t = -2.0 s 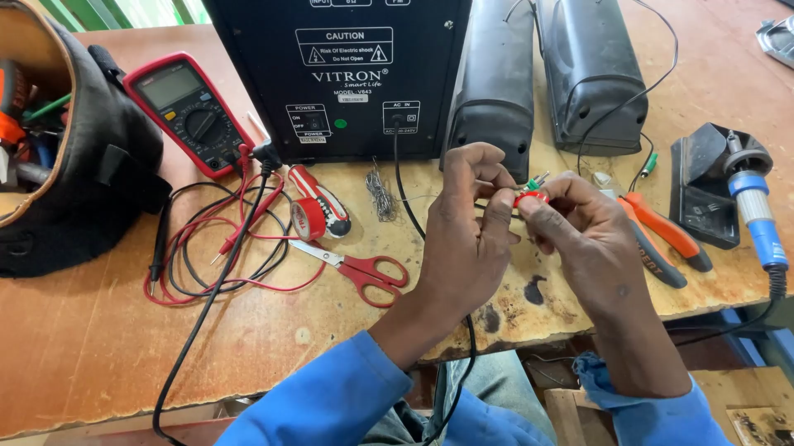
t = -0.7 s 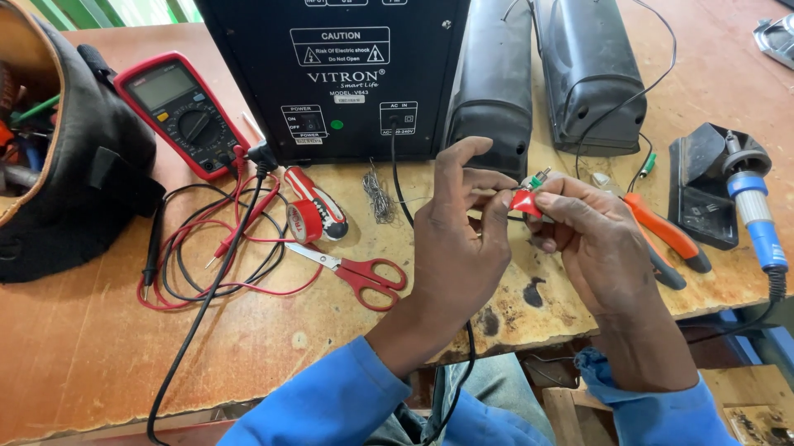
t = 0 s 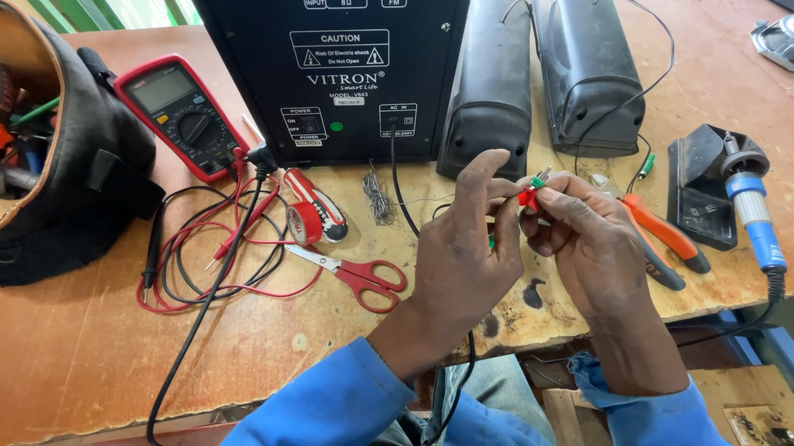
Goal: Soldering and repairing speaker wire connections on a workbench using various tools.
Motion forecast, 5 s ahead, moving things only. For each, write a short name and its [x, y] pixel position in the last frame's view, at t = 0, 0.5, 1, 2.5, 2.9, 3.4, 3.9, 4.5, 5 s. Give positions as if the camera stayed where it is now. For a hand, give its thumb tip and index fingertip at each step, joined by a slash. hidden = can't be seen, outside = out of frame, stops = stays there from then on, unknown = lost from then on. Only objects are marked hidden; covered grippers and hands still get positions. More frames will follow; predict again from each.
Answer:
black speaker cable with green RCA plug: [537, 183] [536, 180] [532, 183] [538, 181] [543, 182] [545, 188] [545, 193] [534, 204] [548, 203]
left hand: [510, 203]/[502, 156] [524, 206]/[492, 151] [511, 199]/[488, 153] [517, 209]/[500, 154] [523, 208]/[503, 142] [526, 203]/[506, 148] [530, 204]/[504, 143] [521, 218]/[519, 150] [535, 211]/[489, 135]
right hand: [545, 193]/[537, 201] [549, 190]/[543, 202] [541, 196]/[534, 205] [532, 191]/[537, 163] [537, 189]/[544, 168] [546, 203]/[544, 177] [552, 198]/[544, 188] [544, 212]/[533, 192] [550, 215]/[558, 196]

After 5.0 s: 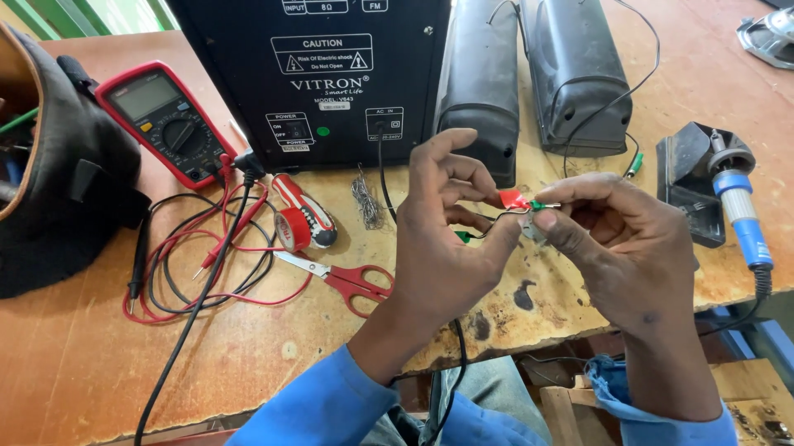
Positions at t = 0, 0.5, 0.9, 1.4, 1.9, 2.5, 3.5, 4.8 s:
black speaker cable with green RCA plug: [535, 206] [538, 201] [530, 207] [524, 211] [511, 219] [506, 225] [519, 210] [526, 201]
small piece of red tape: [512, 198] [517, 198] [512, 191] [508, 206] [497, 211] [492, 217] [496, 203] [518, 218]
left hand: [521, 215]/[473, 138] [525, 208]/[458, 142] [514, 209]/[477, 141] [505, 211]/[481, 140] [504, 222]/[491, 165] [498, 218]/[496, 180] [499, 212]/[480, 157] [516, 209]/[488, 151]
right hand: [537, 218]/[545, 198] [538, 211]/[546, 192] [532, 217]/[540, 204] [521, 221]/[527, 209] [511, 228]/[515, 219] [509, 236]/[512, 227] [510, 225]/[531, 194] [527, 218]/[537, 198]

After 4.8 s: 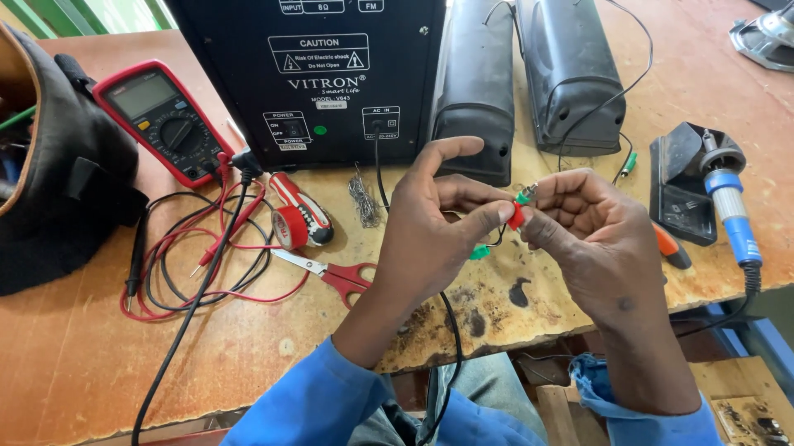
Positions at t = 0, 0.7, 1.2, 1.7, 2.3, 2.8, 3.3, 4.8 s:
black speaker cable with green RCA plug: [522, 198] [511, 218] [501, 226] [490, 192] [507, 187] [491, 194] [499, 199] [501, 211]
small piece of red tape: [515, 216] [499, 223] [487, 231] [493, 205] [509, 205] [494, 203] hidden hidden
left hand: [512, 206]/[485, 149] [508, 236]/[503, 144] [495, 248]/[493, 151] [484, 202]/[465, 132] [504, 192]/[516, 170] [488, 189]/[508, 199] [490, 200]/[510, 207] [483, 203]/[513, 215]
right hand: [523, 215]/[534, 196] [516, 230]/[534, 206] [507, 238]/[522, 218] [508, 213]/[526, 201] [519, 200]/[511, 209] [509, 197]/[500, 211] [518, 194]/[517, 202] [507, 221]/[503, 217]

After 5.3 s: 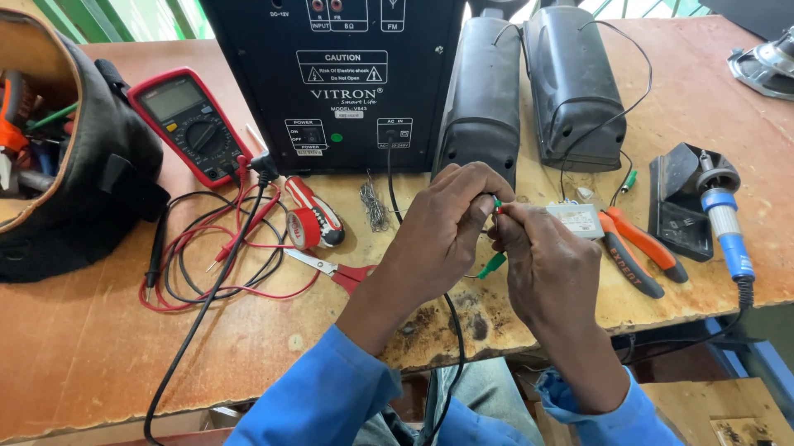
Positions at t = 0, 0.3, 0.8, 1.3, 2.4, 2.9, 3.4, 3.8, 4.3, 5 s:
black speaker cable with green RCA plug: [498, 204] [496, 203] [503, 209] [498, 199] [496, 214] [554, 167] [546, 191] [536, 194] [545, 206] [539, 217]
small piece of red tape: [499, 212] [496, 211] [499, 208] [501, 205] [497, 218] hidden hidden hidden [564, 212] [543, 217]
left hand: [492, 196]/[508, 208] [488, 193]/[506, 208] [495, 201]/[512, 216] [491, 194]/[504, 195] [498, 195]/[501, 206] [517, 206]/[517, 217] [517, 205]/[496, 221] [518, 205]/[528, 206] [518, 209]/[523, 209] [520, 225]/[524, 211]
right hand: [503, 224]/[500, 210] [498, 221]/[497, 211] [500, 214]/[504, 206] [502, 212]/[501, 201] [507, 223]/[482, 210] [544, 180]/[530, 172] [571, 181]/[562, 180] [562, 193]/[560, 195] [542, 222]/[550, 195] [547, 227]/[548, 210]

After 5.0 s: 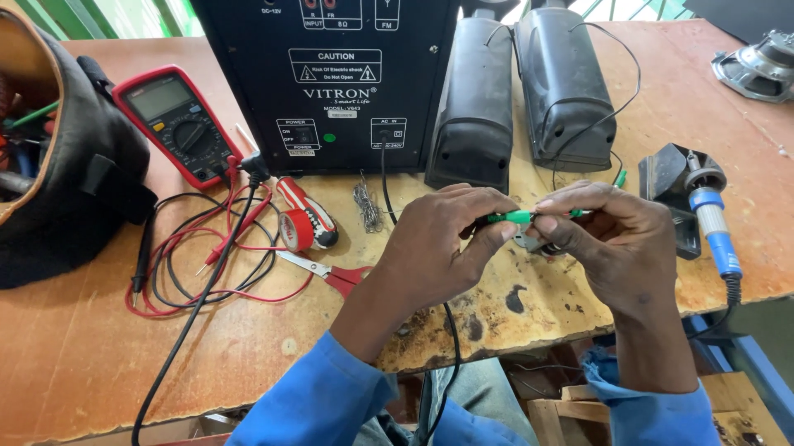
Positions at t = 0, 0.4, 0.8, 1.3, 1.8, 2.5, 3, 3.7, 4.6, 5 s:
black speaker cable with green RCA plug: [533, 217] [541, 216] [539, 214] [531, 218] [527, 217] [524, 212] [530, 216] [523, 221] [645, 162] [663, 163]
small piece of red tape: [537, 217] [556, 213] [549, 212] [544, 220] hidden hidden hidden hidden hidden hidden
left hand: [515, 226]/[518, 211] [520, 231]/[524, 205] [517, 228]/[518, 204] [524, 229]/[524, 208] [520, 229]/[523, 208] [516, 221]/[516, 204] [516, 227]/[518, 207] [516, 231]/[519, 221] [518, 222]/[520, 226] [504, 206]/[508, 199]
right hand: [541, 227]/[542, 210] [544, 229]/[546, 202] [545, 226]/[558, 189] [536, 234]/[545, 215] [536, 238]/[548, 211] [535, 226]/[541, 208] [547, 237]/[554, 206] [538, 233]/[539, 211] [677, 152]/[661, 173] [692, 143]/[675, 166]

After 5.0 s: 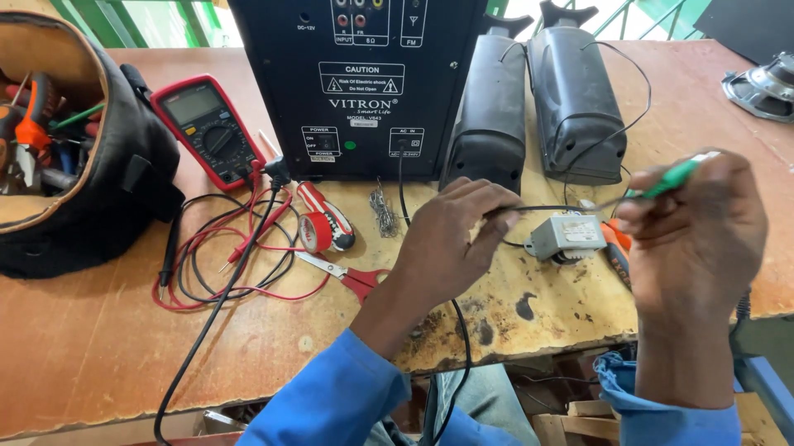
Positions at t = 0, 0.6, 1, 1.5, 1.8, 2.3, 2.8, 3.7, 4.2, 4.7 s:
black speaker cable with green RCA plug: [672, 177] [484, 133] outside [629, 61] [617, 109] [650, 103] [668, 100] hidden hidden hidden
small grey metal transformer: [568, 237] [574, 233] [705, 132] [743, 92] [705, 124] [689, 129] [708, 125] [708, 125] [708, 125] hidden
black speaker cable with green RCA plug: [632, 195] [632, 195] [632, 195] [632, 195] [632, 195] [632, 195] [622, 201] [691, 145] [629, 97] hidden
black satellite speaker: [576, 104] [576, 104] [576, 104] [576, 104] [576, 104] [576, 104] [576, 104] [576, 104] [577, 74] [587, 66]
black satellite speaker: [489, 116] [489, 116] [489, 116] [489, 116] [489, 116] [489, 116] [489, 116] [496, 121] [480, 130] [500, 130]
left hand: [518, 215]/[522, 209] [504, 180]/[523, 212] [458, 114]/[483, 73] [587, 144]/[598, 119] [574, 151]/[585, 138] [605, 140]/[619, 126] [613, 64]/[592, 90] [603, 129]/[589, 80] [563, 115]/[543, 92] [531, 73]/[544, 57]
right hand: [700, 160]/[684, 180] [539, 241]/[579, 210] [702, 129]/[707, 113] [732, 91]/[755, 81] [692, 124]/[716, 110] [676, 130]/[698, 109] [636, 211]/[616, 200] [691, 140]/[684, 158] [654, 112]/[628, 102] [635, 104]/[598, 102]

